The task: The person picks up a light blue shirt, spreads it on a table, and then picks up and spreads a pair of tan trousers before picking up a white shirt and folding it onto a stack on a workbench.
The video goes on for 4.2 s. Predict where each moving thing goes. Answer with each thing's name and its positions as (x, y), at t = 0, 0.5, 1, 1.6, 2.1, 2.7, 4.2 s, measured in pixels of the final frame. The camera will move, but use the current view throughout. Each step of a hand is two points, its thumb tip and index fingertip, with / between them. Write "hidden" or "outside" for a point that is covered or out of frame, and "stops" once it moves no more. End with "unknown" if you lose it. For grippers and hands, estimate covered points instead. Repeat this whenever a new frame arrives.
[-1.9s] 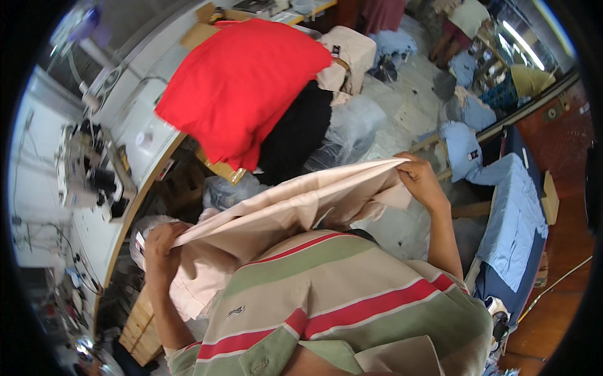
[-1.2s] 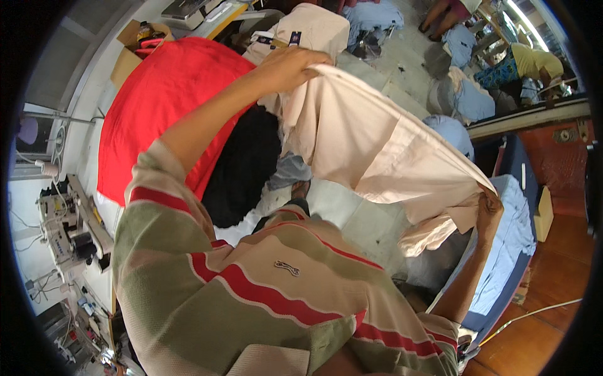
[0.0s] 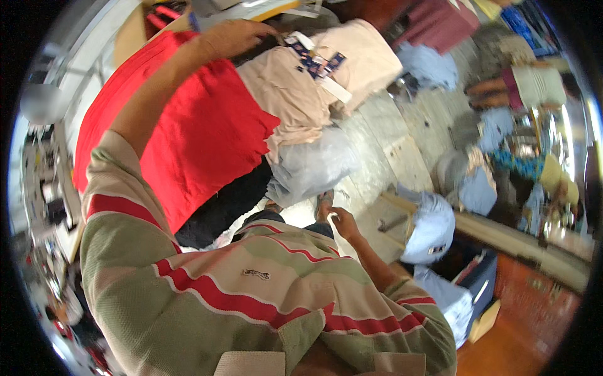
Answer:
left hand: (258, 42)/(273, 34) (239, 257)/(239, 252) (165, 284)/(164, 285) (154, 279)/(155, 277) (139, 297)/(141, 297) (132, 290)/(135, 289) (136, 298)/(129, 290)
right hand: (332, 217)/(328, 208) (327, 193)/(324, 187) (204, 266)/(203, 262) (129, 239)/(132, 232) (151, 283)/(145, 278) (140, 273)/(141, 269) (150, 283)/(146, 279)

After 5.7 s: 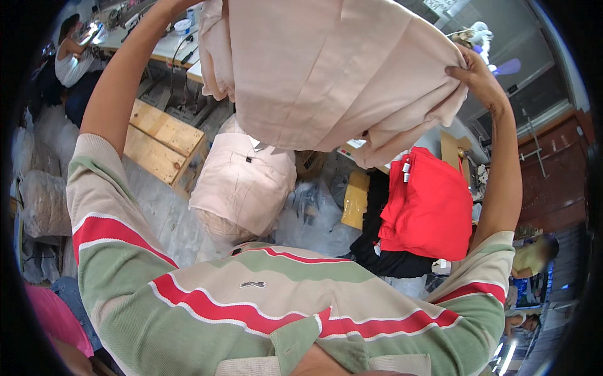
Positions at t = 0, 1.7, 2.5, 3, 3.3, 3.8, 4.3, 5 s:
cream shirt: (325, 70) (422, 96) (446, 181) (427, 325) (446, 330) (474, 284) (434, 245) (491, 270)
right hand: (448, 70)/(440, 47) (555, 175)/(559, 159) (543, 269)/(543, 258) (476, 371)/(476, 369) (483, 371)/(484, 369) (488, 312)/(491, 308) (431, 271)/(434, 266) (509, 304)/(514, 299)

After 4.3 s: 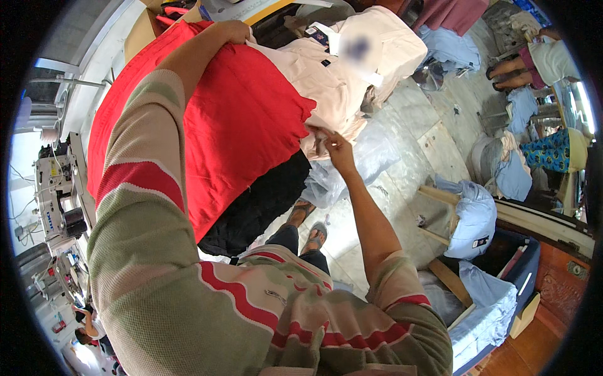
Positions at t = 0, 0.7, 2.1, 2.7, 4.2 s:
cream shirt: (311, 83) (436, 39) (205, 299) (95, 278) (162, 278)
left hand: (240, 40)/(247, 39) outside (183, 351)/(184, 347) (106, 337)/(103, 337) (249, 269)/(249, 262)
right hand: (326, 141)/(323, 128) (568, 167)/(579, 143) (160, 295)/(160, 294) (81, 298)/(79, 295) (395, 258)/(395, 251)

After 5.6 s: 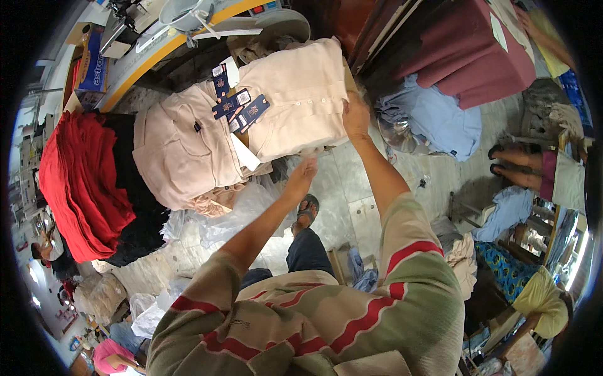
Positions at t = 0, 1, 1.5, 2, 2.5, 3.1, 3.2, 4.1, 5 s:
small bundle of cream shirts: (294, 99) (300, 123) (257, 255) (151, 355) (143, 313) (73, 266) (65, 260) (96, 242) (96, 242)
left hand: (315, 168)/(316, 160) (283, 198)/(284, 182) (171, 263)/(169, 256) (127, 283)/(122, 278) (128, 317)/(125, 313) (62, 291)/(57, 289) (55, 290)/(50, 287) (137, 281)/(137, 274) (166, 254)/(169, 246)
right hand: (344, 100)/(348, 92) (306, 84)/(297, 84) (409, 313)/(420, 264) unknown

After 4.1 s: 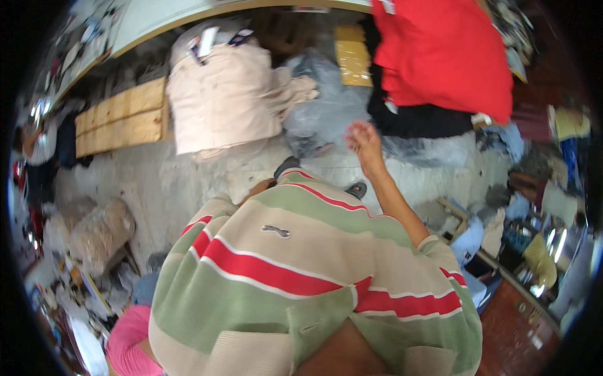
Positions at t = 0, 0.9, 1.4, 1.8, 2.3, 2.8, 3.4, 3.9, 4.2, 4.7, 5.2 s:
stack of cream shirts: (469, 99) (469, 99) (469, 99) (453, 84) (455, 84) (474, 93) (479, 96) (485, 93) (489, 93) (487, 95) (498, 99)
left hand: (275, 189)/(275, 180) (401, 146)/(399, 141) (450, 125)/(442, 121) (426, 107)/(411, 104) (439, 100)/(425, 99) (469, 109)/(467, 109) (472, 121)/(464, 116) (470, 118)/(466, 117) (471, 112)/(468, 110) (475, 68)/(471, 70) (501, 86)/(500, 86)
right hand: (354, 130)/(355, 123) (540, 301)/(546, 300) (498, 148)/(500, 143) (467, 114)/(468, 114) (461, 111)/(458, 110) (494, 101)/(491, 98) (491, 121)/(492, 121) (488, 103)/(489, 98) (475, 109)/(482, 98) (478, 111)/(482, 100) (485, 112)/(490, 114)

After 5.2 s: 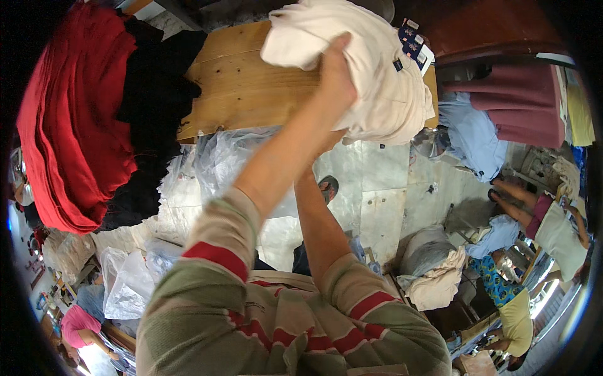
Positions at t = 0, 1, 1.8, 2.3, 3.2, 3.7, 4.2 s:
stack of cream shirts: (367, 75) (374, 67) (196, 94) outside outside outside outside
right hand: (322, 125)/(346, 123) (537, 162)/(543, 140) (383, 192)/(354, 180) (307, 152)/(342, 119) outside unknown

